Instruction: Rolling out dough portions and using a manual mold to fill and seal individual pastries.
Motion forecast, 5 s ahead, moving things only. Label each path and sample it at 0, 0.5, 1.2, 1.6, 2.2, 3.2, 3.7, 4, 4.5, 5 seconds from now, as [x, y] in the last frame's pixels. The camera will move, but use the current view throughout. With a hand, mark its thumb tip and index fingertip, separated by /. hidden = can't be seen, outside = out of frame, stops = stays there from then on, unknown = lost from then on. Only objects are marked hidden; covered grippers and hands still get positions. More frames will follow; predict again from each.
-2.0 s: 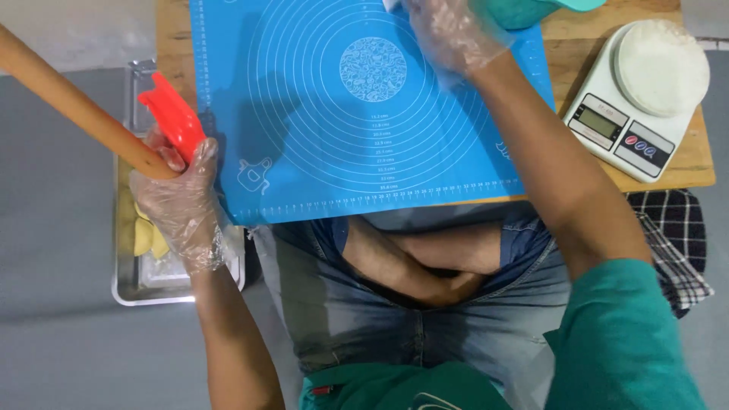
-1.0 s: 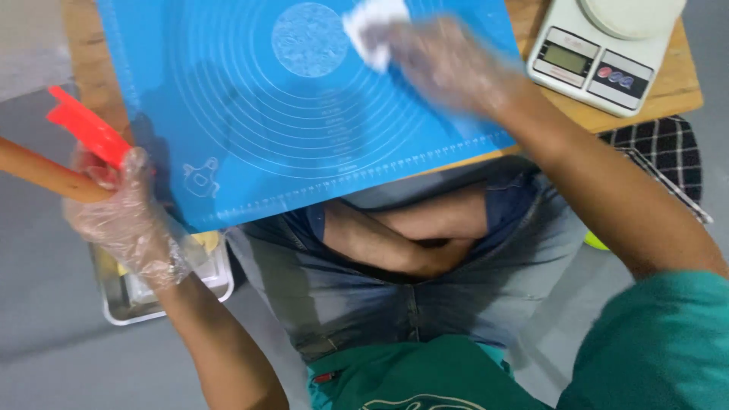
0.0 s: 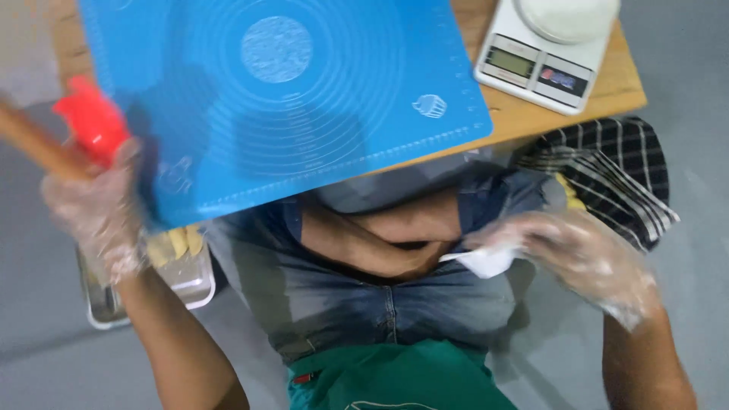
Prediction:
wooden rolling pin: [34, 142] [204, 35] [174, 51] [149, 74] stops
red pastry mold: [93, 123] [231, 81] [237, 93] stops
white tissue: [484, 261] [408, 285] [398, 275] [479, 228] outside hidden hidden hidden hidden hidden
blue silicone baking mat: [276, 50] [276, 50] [276, 50] [295, 35] [295, 48] [295, 48] [312, 51] [312, 54] [292, 49] [294, 48]
left hand: [136, 134]/[83, 143] [260, 110]/[177, 73] [152, 59]/[153, 84] outside outside outside outside outside outside outside/[118, 23]
right hand: [514, 244]/[490, 241] [434, 281]/[420, 265] [423, 272]/[411, 258] [486, 190]/[473, 191] outside outside outside outside outside outside

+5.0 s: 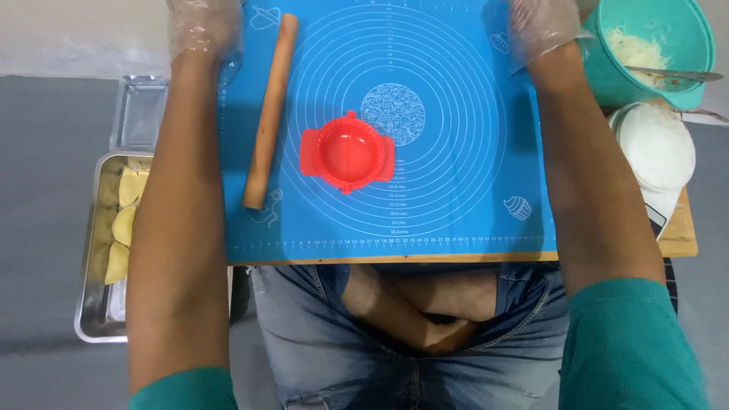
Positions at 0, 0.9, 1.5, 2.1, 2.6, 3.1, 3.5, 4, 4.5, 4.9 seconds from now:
wooden rolling pin: [270, 112] [290, 86] [312, 61] hidden hidden hidden hidden hidden hidden hidden
red pastry mold: [347, 153] [354, 127] [316, 137] stops
white tissue: hidden [449, 173] [449, 248] [505, 356] [529, 372] [529, 383] [577, 355] [470, 208] [537, 240] [537, 240]
blue silicone baking mat: [393, 114] [483, 189] stops
left hand: [269, 37]/[242, 50] [276, 102]/[270, 105] [292, 81]/[285, 59] [322, 36]/[302, 18] [218, 188]/[204, 182] [190, 218]/[180, 213] [322, 174]/[318, 168] [418, 234]/[411, 244] [516, 335]/[517, 339] [622, 340]/[596, 339]
right hand: [545, 13]/[545, 19] [386, 127]/[409, 116] [416, 183]/[426, 191] [490, 304]/[479, 303] [539, 312]/[523, 311] [595, 367]/[570, 363] [596, 316]/[586, 309] [504, 212]/[506, 206] [607, 311]/[608, 307] [562, 299]/[559, 300]

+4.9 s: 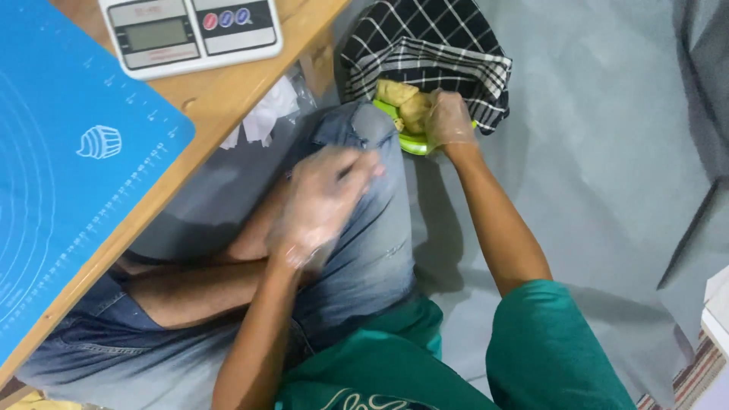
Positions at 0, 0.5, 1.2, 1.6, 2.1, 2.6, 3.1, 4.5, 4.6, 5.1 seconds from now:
larger dough piece: hidden hidden hidden [443, 124] [468, 105] hidden hidden hidden hidden [318, 4]
left hand: [379, 158]/[371, 172] [432, 118]/[429, 117] [424, 104]/[433, 107] [427, 106]/[435, 103] [428, 98]/[432, 66] [245, 208]/[233, 198] [226, 208]/[219, 201] [226, 216]/[221, 208] [226, 215]/[221, 207] [231, 208]/[233, 200]
right hand: [431, 107]/[430, 110] [436, 127]/[433, 133] [441, 117]/[434, 118] [444, 130]/[443, 119] [480, 100]/[481, 92] [416, 112]/[407, 97] [409, 117]/[412, 108] [194, 28]/[190, 21] [190, 21]/[196, 23] [307, 17]/outside

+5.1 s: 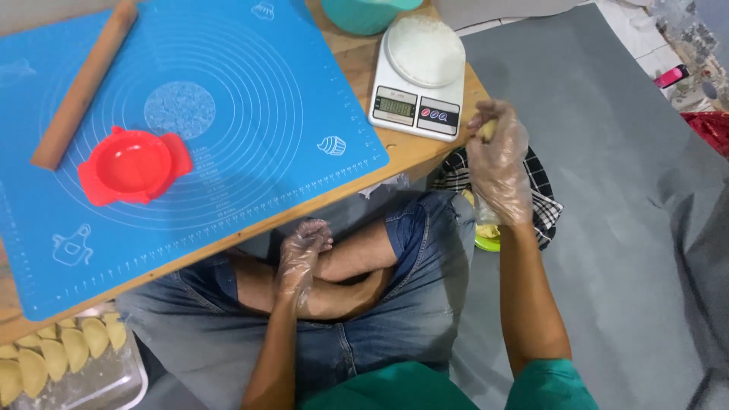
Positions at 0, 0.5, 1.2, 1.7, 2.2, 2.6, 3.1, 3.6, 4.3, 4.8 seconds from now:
larger dough piece: [487, 130] [509, 101] [464, 36] [436, 38] stops
left hand: [326, 229]/[326, 225] [325, 230]/[325, 223] [329, 232]/[329, 226] [330, 233]/[329, 226] [330, 233]/[329, 226] [322, 235]/[322, 224] [383, 228]/[376, 222] [497, 213]/[503, 208] [493, 234]/[487, 231] [480, 227]/[479, 229]
right hand: [479, 133]/[479, 107] [479, 113]/[509, 77] [455, 48]/[469, 40] [466, 49]/[468, 32] [474, 43]/[477, 25] [507, 147]/[508, 149] [475, 222]/[475, 220] [486, 232]/[489, 227] [506, 233]/[498, 225] [511, 110]/[521, 101]

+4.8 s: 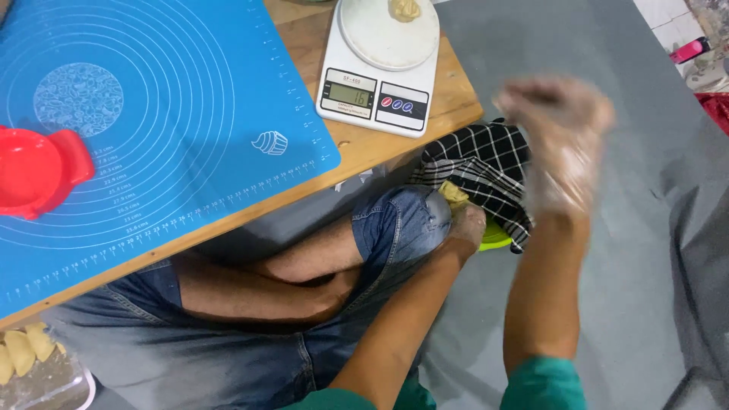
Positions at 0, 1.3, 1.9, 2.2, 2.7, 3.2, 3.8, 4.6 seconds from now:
left hand: [471, 216]/[470, 218] [474, 217]/[476, 218] [474, 222]/[473, 225] [478, 216]/[474, 222] [484, 205]/[485, 212] [475, 215]/[475, 218] [471, 215]/[472, 219] [477, 212]/[474, 217]
right hand: [498, 102]/[511, 92] [423, 11]/outside [478, 81]/[494, 64] [491, 227]/[498, 227] [477, 225]/[482, 227] [476, 228]/[478, 225] [483, 222]/[482, 221] [476, 228]/[477, 229]

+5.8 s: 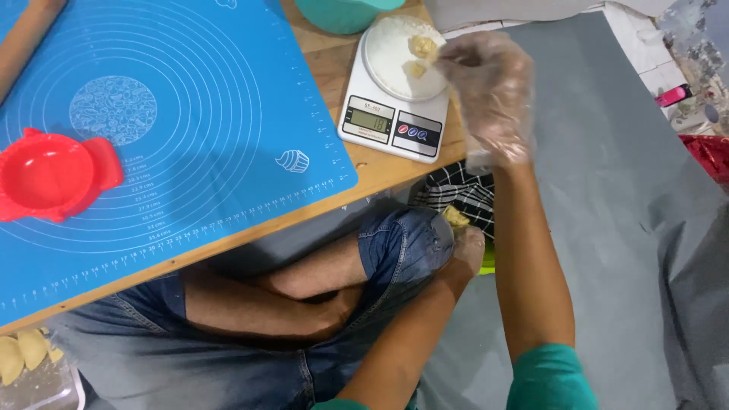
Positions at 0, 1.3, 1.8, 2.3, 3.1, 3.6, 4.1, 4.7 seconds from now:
larger dough piece: [423, 47] [423, 47] [428, 38] [452, 44] [185, 32] [190, 47] [160, 52] [182, 35]
left hand: [470, 236]/[472, 242] [472, 236]/[475, 239] [490, 237]/[490, 236] [454, 349]/[472, 276] outside [75, 38]/[83, 33] [41, 29]/[67, 34] [72, 43]/[55, 25]
right hand: [440, 67]/[445, 54] [479, 66]/[477, 59] [420, 71]/[433, 23] [450, 64]/[448, 37] [95, 53]/[80, 15] [96, 52]/[108, 24] [100, 62]/[82, 17] [96, 27]/[96, 18]

